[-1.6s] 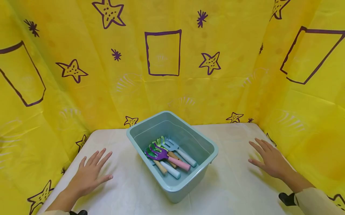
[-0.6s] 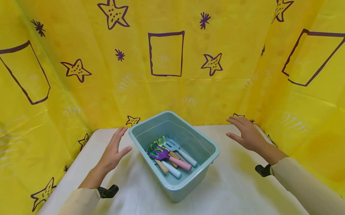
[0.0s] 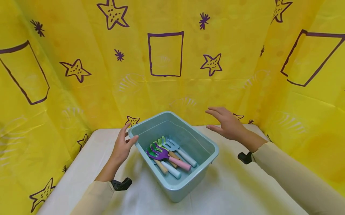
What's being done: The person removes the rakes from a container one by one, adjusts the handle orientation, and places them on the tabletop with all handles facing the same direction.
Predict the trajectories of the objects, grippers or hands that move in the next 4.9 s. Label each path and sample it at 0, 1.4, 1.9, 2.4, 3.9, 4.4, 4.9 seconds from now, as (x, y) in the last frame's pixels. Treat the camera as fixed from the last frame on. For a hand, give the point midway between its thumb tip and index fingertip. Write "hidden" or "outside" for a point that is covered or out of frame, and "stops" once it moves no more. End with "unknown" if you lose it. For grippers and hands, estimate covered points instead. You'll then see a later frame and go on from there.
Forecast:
purple rake with pink handle: (169, 158) (169, 158) (169, 158) (169, 158) (171, 145) (178, 127) (197, 114)
right hand: (205, 120) (166, 130) (160, 141) (162, 154) (170, 146) (177, 132) (197, 118)

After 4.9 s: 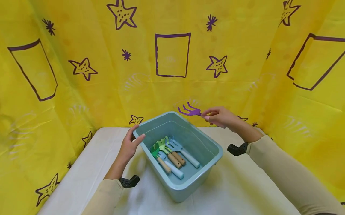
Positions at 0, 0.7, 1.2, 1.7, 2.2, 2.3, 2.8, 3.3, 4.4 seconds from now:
purple rake with pink handle: (202, 115) (222, 128) (226, 143) (224, 146) (224, 147) (225, 148) (220, 143) (219, 139) (220, 139)
right hand: (202, 118) (219, 131) (224, 146) (222, 149) (228, 159) (228, 160) (221, 152) (221, 149) (219, 115)

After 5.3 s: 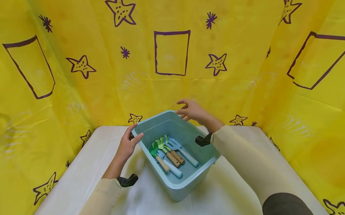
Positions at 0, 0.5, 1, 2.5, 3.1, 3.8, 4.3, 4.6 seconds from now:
dark green rake with pale wooden handle: (158, 158) (158, 158) (158, 158) (161, 157) (162, 154) (162, 153) (162, 149) (162, 144)
right hand: (174, 108) (162, 120) (155, 136) (153, 155) (160, 160) (161, 159) (160, 149) (160, 145)

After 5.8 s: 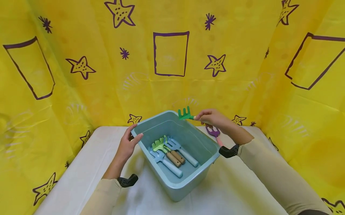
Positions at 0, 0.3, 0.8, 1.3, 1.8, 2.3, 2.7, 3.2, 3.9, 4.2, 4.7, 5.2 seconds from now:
dark green rake with pale wooden handle: (195, 118) (208, 117) (226, 126) (233, 138) (236, 144) (236, 145) (236, 145) (231, 139) (230, 136) stops
right hand: (195, 120) (209, 120) (225, 128) (232, 140) (236, 147) (238, 153) (241, 157) (236, 149) (234, 145) (233, 135) (222, 110) (189, 100)

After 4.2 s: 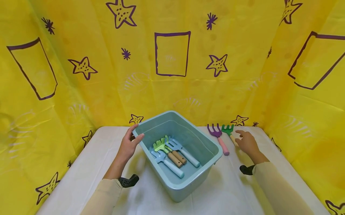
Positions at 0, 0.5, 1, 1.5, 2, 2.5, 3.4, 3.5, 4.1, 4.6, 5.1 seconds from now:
right hand: (235, 136) (223, 110) (190, 100) (169, 111) (165, 127) (164, 143) (165, 154) (166, 156) (164, 157) (164, 152) (168, 149)

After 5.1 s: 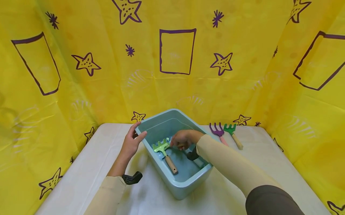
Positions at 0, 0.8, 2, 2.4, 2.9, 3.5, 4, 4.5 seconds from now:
light green rake with brown wooden handle: (171, 145) (174, 138) (198, 113) (220, 115) (241, 125) (252, 142) (252, 147) (252, 148)
right hand: (171, 147) (173, 140) (199, 117) (220, 119) (239, 129) (251, 145) (253, 149) (256, 159)

